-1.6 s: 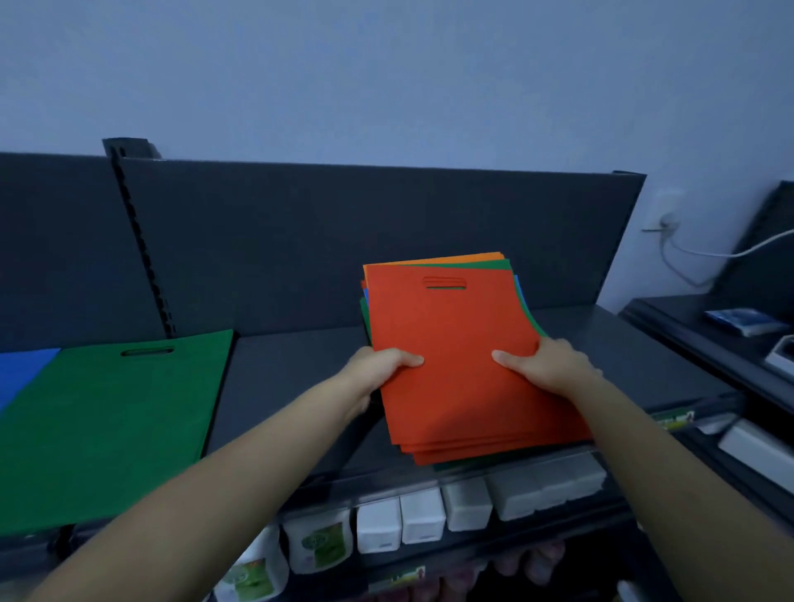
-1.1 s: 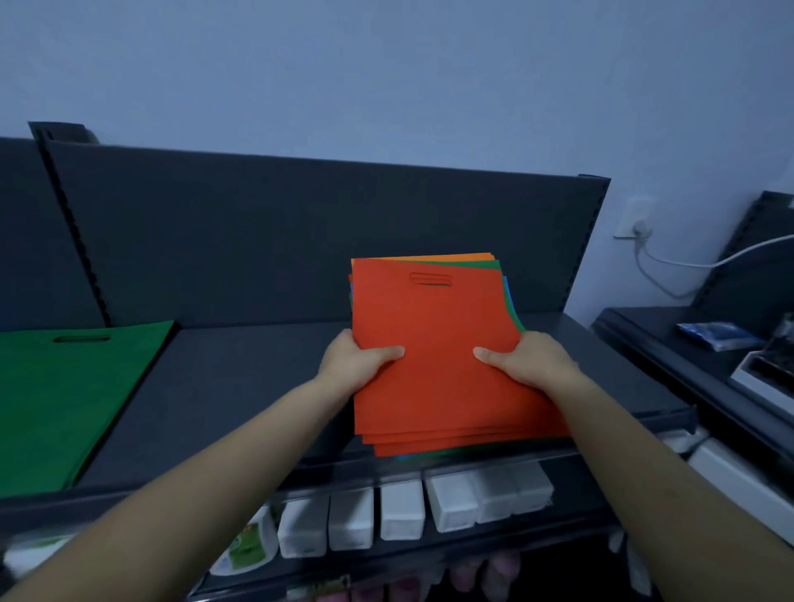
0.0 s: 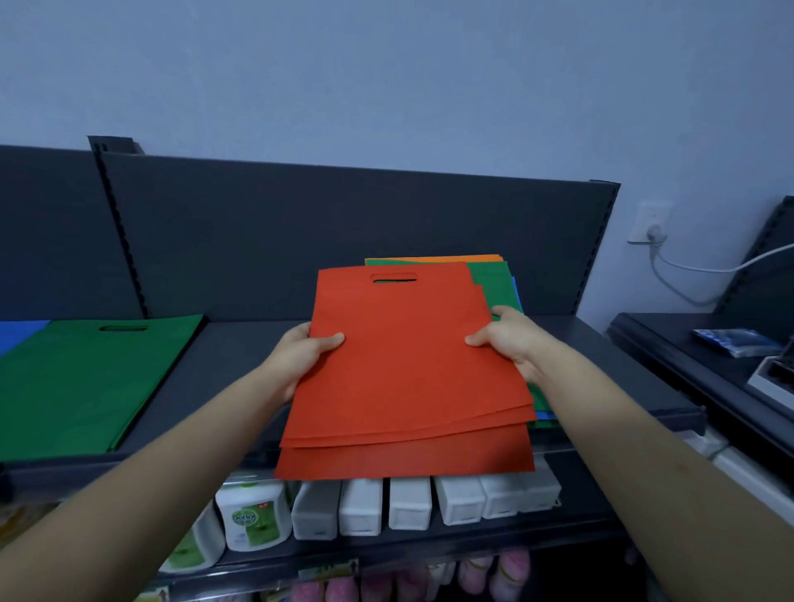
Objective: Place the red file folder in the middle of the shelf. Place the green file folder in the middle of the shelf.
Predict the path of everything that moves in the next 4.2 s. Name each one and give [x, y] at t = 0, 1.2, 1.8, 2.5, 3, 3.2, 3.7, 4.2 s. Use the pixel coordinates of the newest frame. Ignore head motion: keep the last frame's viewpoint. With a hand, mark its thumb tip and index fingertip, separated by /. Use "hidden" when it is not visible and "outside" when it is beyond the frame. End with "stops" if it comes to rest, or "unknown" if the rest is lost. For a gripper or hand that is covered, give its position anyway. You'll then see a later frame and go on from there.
red bag-style folders: [403, 364] [252, 379] [257, 379] [239, 372] stops
green bag-style folders: [496, 288] [496, 288] [496, 288] [456, 337] [427, 333] [415, 333] [412, 335] [388, 330]
left hand: [345, 336]/[343, 329] [227, 369]/[201, 320] [257, 343]/[229, 299] [409, 350]/[372, 326] [381, 352]/[350, 329] [378, 350]/[362, 335] [376, 346]/[362, 330] [324, 315]/[318, 298]
right hand: [467, 343]/[477, 318] [322, 362]/[328, 358] [287, 348]/[319, 329] [459, 354]/[515, 340] [462, 344]/[500, 333] [450, 343]/[489, 328] [476, 313]/[493, 329] [456, 322]/[460, 315]

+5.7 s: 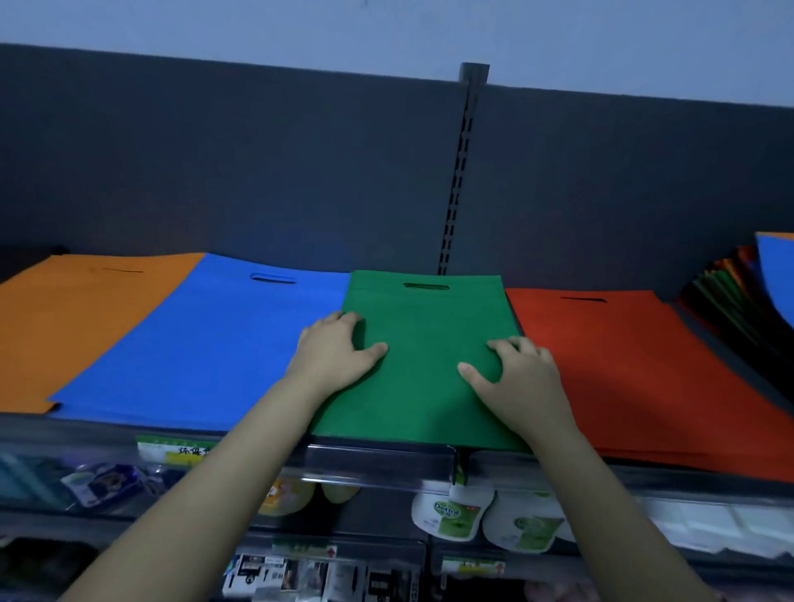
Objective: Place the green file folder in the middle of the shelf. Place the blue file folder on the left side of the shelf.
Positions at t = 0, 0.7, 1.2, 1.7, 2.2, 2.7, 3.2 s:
green bag-style folders: [422, 357] [429, 354] [398, 341] stops
blue bag-style folders: [779, 276] [779, 276] [779, 276] [754, 346] [722, 342] [733, 352] [653, 323]
left hand: [384, 340]/[357, 314] [390, 351]/[373, 321] [689, 300]/[650, 223] outside/[785, 318] outside outside/[776, 310] [670, 296]/[631, 257]
right hand: [463, 361]/[493, 338] [488, 363]/[507, 336] [743, 312]/[787, 264] outside outside outside outside

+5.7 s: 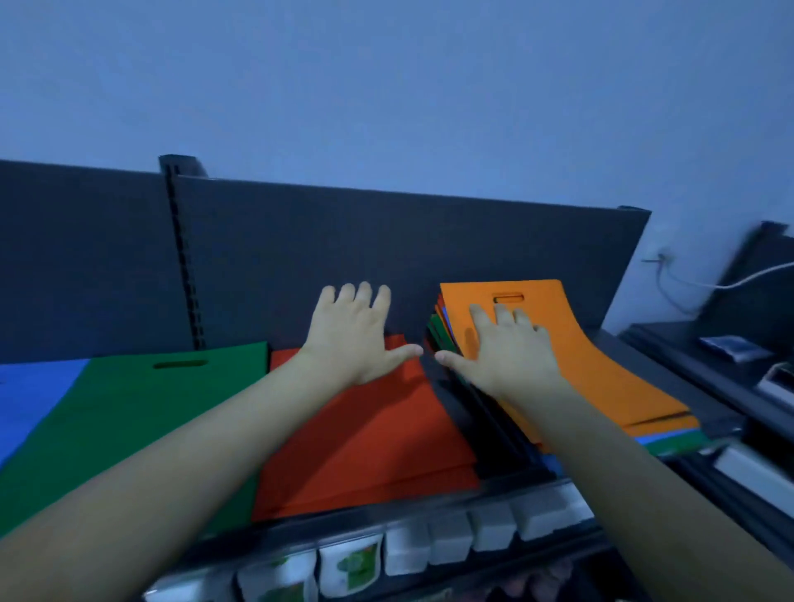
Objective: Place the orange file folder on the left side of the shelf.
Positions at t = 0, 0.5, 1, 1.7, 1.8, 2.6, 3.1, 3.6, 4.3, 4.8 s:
orange bag-style folders: [558, 354] [529, 361] [502, 368] [488, 362] [488, 364] [472, 380] [220, 433] outside outside outside

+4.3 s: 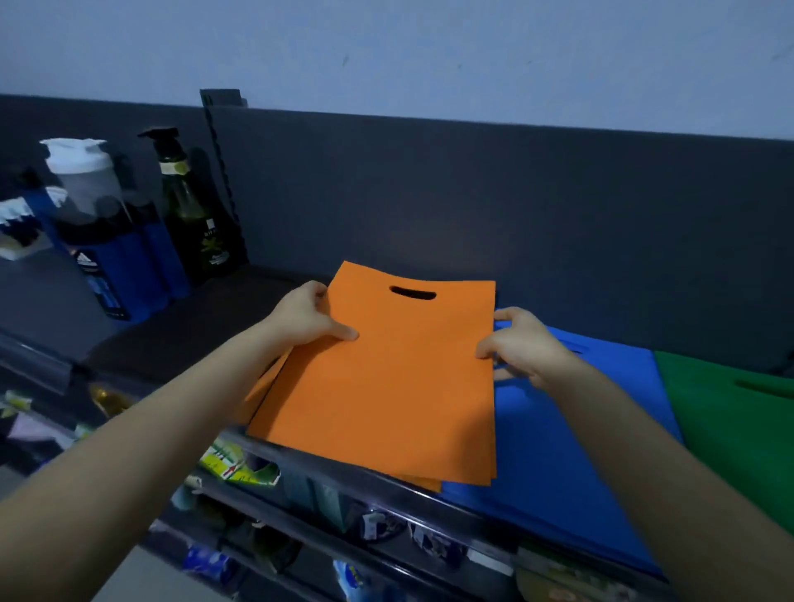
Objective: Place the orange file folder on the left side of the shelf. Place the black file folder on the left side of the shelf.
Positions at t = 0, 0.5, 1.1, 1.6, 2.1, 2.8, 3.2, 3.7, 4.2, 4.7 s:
orange bag-style folders: [397, 379] [383, 384] [349, 342] stops
left hand: [358, 332]/[326, 290] [361, 348]/[352, 324] [645, 422]/[609, 323] outside outside outside outside outside outside outside
right hand: [479, 354]/[484, 319] [433, 364]/[452, 338] [680, 414]/[744, 361] outside outside outside outside outside outside outside

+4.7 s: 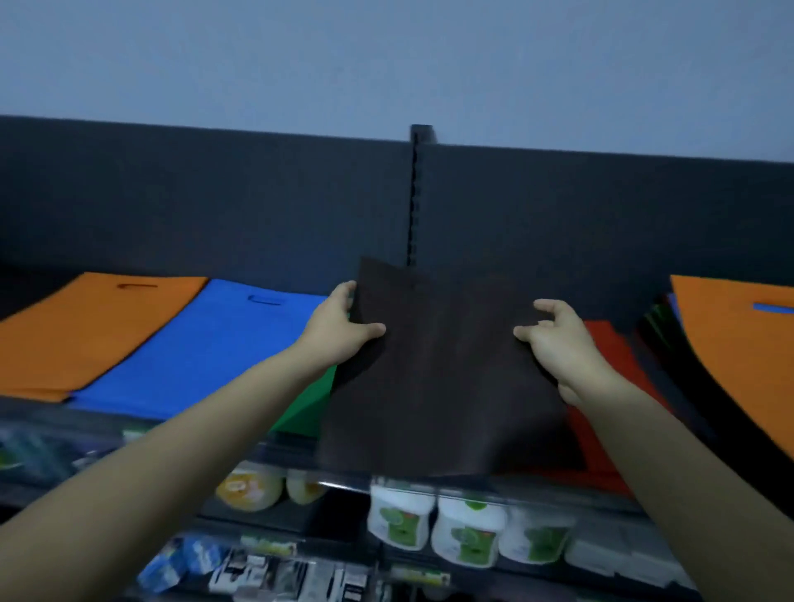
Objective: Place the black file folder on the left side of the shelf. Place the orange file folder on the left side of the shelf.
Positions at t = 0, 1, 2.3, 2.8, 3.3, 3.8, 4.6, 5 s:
black bag-style folder: [444, 372] [20, 354] outside outside hidden hidden hidden hidden
orange bag-style folders: [751, 354] [751, 354] [751, 354] [751, 354] [751, 354] [751, 354] [751, 354] [641, 414]
left hand: [385, 322]/[359, 282] outside outside [47, 298]/[85, 251] [296, 350]/[324, 278] [590, 373]/[569, 285] outside/[756, 320] outside/[761, 324]
right hand: [518, 326]/[530, 300] [141, 309]/[164, 294] [1, 306]/[44, 287] [83, 309]/[136, 276] [342, 371]/[399, 329] [638, 414]/[715, 383] outside outside

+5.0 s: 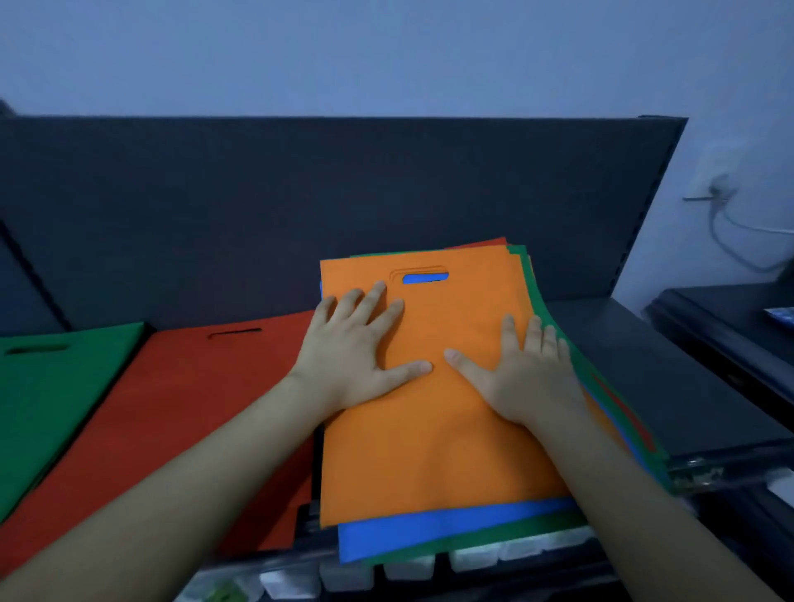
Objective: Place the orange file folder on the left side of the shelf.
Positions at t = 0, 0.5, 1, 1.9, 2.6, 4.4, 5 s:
orange bag-style folders: [434, 385] [429, 385] [429, 398] [419, 374] [425, 388] outside outside
left hand: [429, 364]/[402, 295] [391, 340]/[319, 271] [340, 319]/[311, 289] [312, 297]/[309, 296] [344, 303]/[313, 289] outside outside
right hand: [456, 358]/[508, 319] [465, 342]/[510, 299] [473, 341]/[503, 303] [513, 346]/[534, 311] [501, 343]/[513, 304] outside outside

